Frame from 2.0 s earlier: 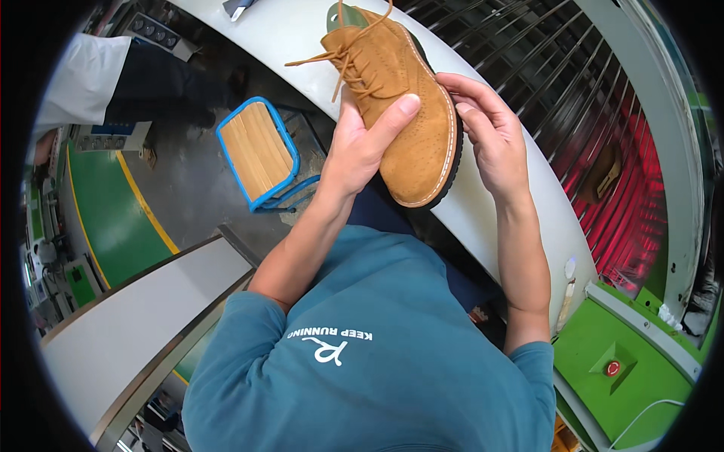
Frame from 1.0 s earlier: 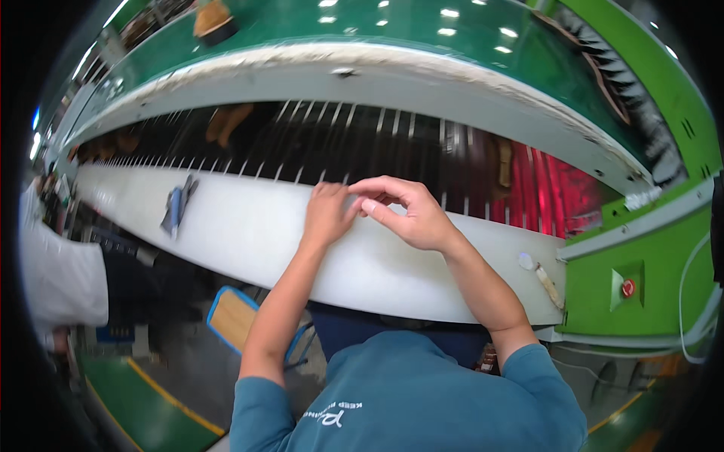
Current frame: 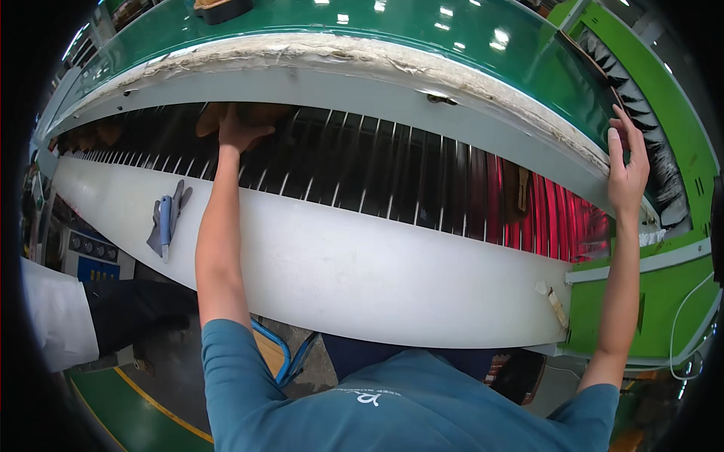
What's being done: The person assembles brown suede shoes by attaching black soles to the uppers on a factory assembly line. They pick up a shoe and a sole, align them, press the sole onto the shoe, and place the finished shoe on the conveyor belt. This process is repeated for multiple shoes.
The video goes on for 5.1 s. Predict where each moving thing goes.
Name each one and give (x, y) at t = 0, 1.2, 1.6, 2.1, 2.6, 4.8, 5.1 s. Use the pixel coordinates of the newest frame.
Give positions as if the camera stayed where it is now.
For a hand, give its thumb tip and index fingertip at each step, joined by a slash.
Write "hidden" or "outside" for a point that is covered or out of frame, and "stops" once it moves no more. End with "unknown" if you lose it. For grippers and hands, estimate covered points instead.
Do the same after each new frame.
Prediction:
black sole with tan welt: (615, 99) (615, 99) (614, 98) (587, 243) (516, 280) (468, 263) (445, 251)
brown suede shoe upper: (243, 115) (195, 128) (227, 123) stops
left hand: (262, 125)/(237, 99) (241, 125)/(230, 105) (328, 272)/(326, 257) (373, 267)/(384, 157) (447, 344)/(432, 252) (483, 198)/(472, 180) (452, 173)/(443, 169)
right hand: (612, 129)/(614, 105) (589, 110)/(595, 92) (600, 107)/(613, 105) (659, 229)/(639, 175) (563, 268)/(561, 211) (501, 210)/(500, 185) (475, 185)/(466, 175)

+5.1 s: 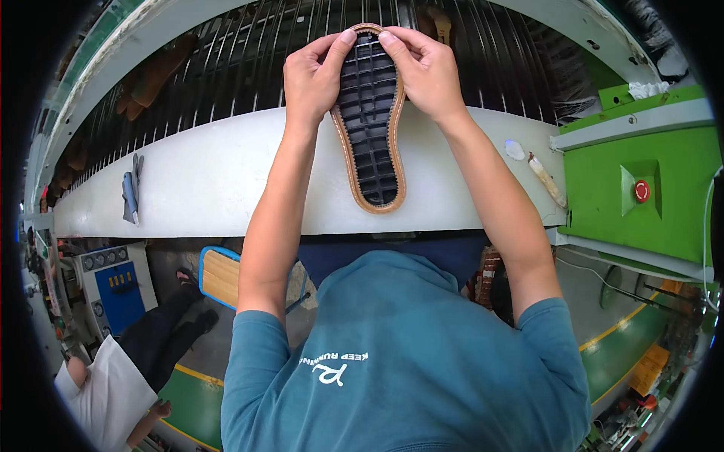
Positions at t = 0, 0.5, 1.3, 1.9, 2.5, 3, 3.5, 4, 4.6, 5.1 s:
black sole with tan welt: (370, 119) (367, 52) (320, 93) (322, 116) (346, 116) (370, 130) (376, 134) (362, 121) (348, 97) (313, 130)
brown suede upper on green last: (436, 25) (436, 25) (430, 30) (462, 62) (460, 115) (482, 153) (472, 158) (434, 178) (399, 186) (403, 164)
left hand: (350, 34)/(351, 37) (377, 91)/(342, 46) (265, 47)/(273, 52) (271, 74)/(271, 72) (294, 48)/(292, 38) (360, 74)/(336, 41) (376, 80)/(358, 22) (406, 146)/(365, 38) (418, 166)/(366, 49) (206, 105)/(358, 36)
right hand: (381, 38)/(379, 34) (399, 85)/(404, 47) (410, 50)/(453, 25) (487, 41)/(451, 43) (442, 175)/(465, 113) (439, 211)/(502, 160) (443, 218)/(493, 164) (414, 262)/(463, 176) (395, 268)/(436, 175) (400, 251)/(443, 159)

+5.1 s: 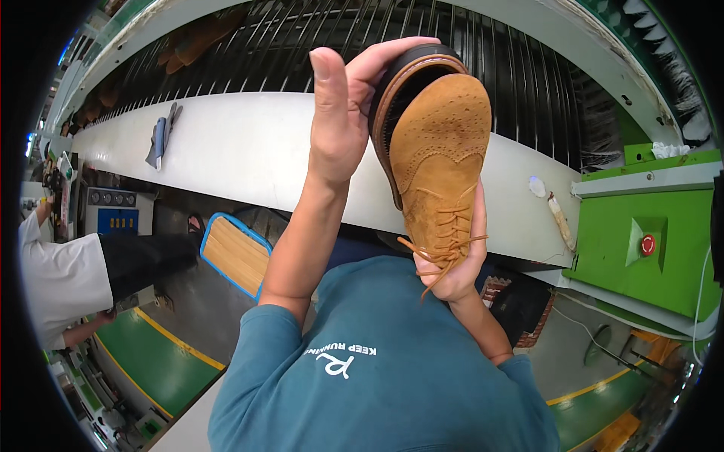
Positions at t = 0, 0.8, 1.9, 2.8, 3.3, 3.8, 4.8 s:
black sole with tan welt: (396, 102) (413, 80) (419, 79) (420, 81) (417, 94) (411, 124) (473, 132)
brown suede upper on green last: (439, 169) (429, 173) (430, 174) (429, 176) (427, 188) (431, 204) (502, 187)
left hand: (295, 56)/(428, 45) (450, 140)/(427, 46) (453, 138)/(427, 50) (456, 143)/(428, 52) (458, 159)/(440, 56) (456, 176)/(454, 99) (459, 179)/(457, 129)
right hand: (417, 252)/(475, 175) (412, 263)/(464, 182) (409, 268)/(464, 182) (406, 271)/(464, 184) (404, 282)/(461, 192) (399, 282)/(463, 200) (493, 261)/(507, 182)

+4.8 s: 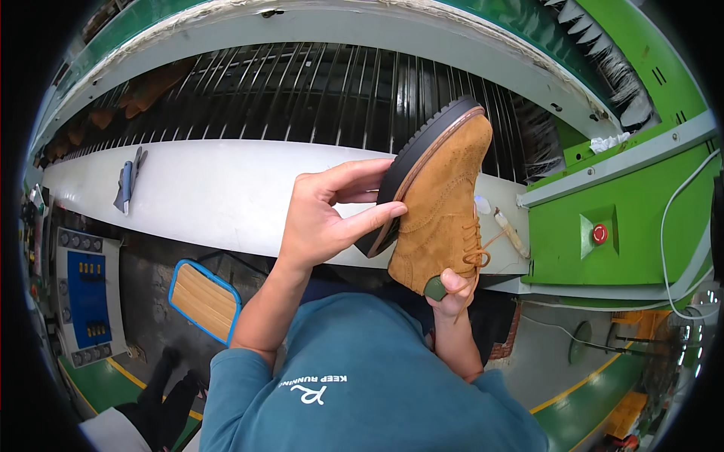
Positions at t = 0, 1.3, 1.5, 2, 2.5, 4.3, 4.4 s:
black sole with tan welt: (409, 164) (367, 171) (362, 201) (345, 189) (383, 204) (385, 152) (385, 152)
brown suede upper on green last: (441, 209) (376, 219) (372, 246) (367, 242) (404, 255) (338, 184) (338, 184)
left hand: (399, 207)/(394, 162) (345, 239)/(333, 177) (340, 257)/(326, 188) (307, 238)/(294, 183) (344, 275)/(341, 198) (345, 211)/(315, 161) (345, 211)/(315, 161)
right hand: (443, 277)/(449, 205) (404, 281)/(413, 206) (401, 294)/(393, 232) (429, 306)/(446, 219) (472, 261)/(476, 239) (411, 112)/(350, 89) (411, 113)/(350, 89)

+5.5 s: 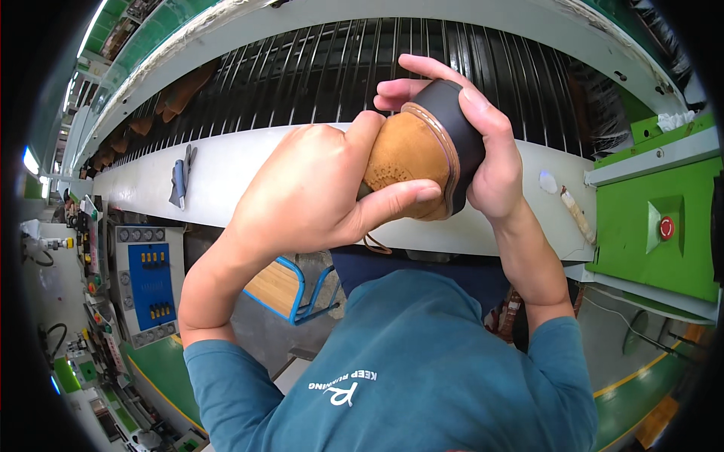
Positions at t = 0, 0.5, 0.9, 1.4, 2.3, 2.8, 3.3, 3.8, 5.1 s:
black sole with tan welt: (452, 130) (479, 168) (483, 236) (490, 212) (432, 263) (446, 252) (459, 263) (452, 254) (445, 216)
brown suede upper on green last: (405, 164) (438, 207) (429, 252) (438, 241) (419, 213) (437, 207) (448, 215) (450, 211) (457, 176)
left hand: (420, 200)/(377, 138) (436, 256)/(401, 170) (428, 299)/(410, 215) (432, 298)/(411, 208) (378, 244)/(394, 228) (403, 252)/(419, 177) (431, 242)/(475, 188) (457, 254)/(478, 199) (440, 226)/(434, 149)
right hand: (474, 93)/(404, 62) (498, 158)/(432, 92) (489, 274)/(452, 164) (478, 263)/(469, 213) (419, 273)/(407, 221) (449, 247)/(466, 184) (451, 256)/(482, 206) (478, 266)/(499, 220) (472, 227)/(501, 149)

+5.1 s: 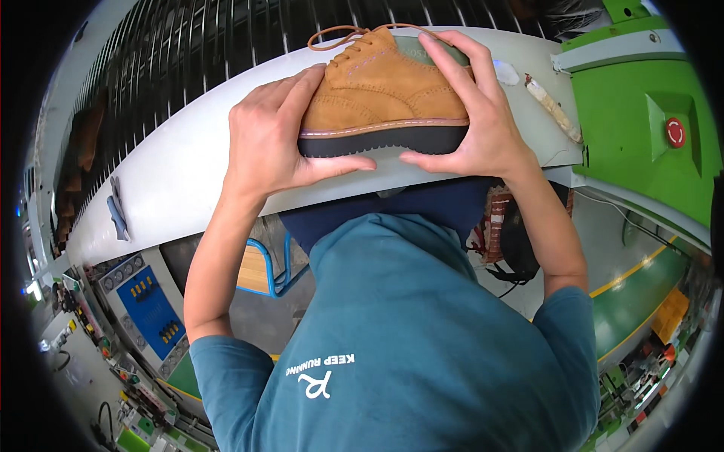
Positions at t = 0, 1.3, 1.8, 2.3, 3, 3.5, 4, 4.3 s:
black sole with tan welt: (382, 140) (392, 155) (390, 160) (436, 164) (367, 151) hidden hidden hidden
brown suede upper on green last: (379, 90) (400, 109) (404, 112) (394, 108) (368, 121) hidden hidden hidden
left hand: (366, 161)/(325, 68) (417, 173)/(445, 44) (420, 171)/(444, 53) (409, 151)/(392, 40) (176, 89)/(273, 76) (296, 98)/(278, 84) (298, 107)/(279, 92) (319, 93)/(300, 77)
right hand: (411, 150)/(418, 38) (416, 181)/(453, 58) (420, 163)/(451, 60) (440, 101)/(438, 50) (459, 125)/(456, 62) unknown

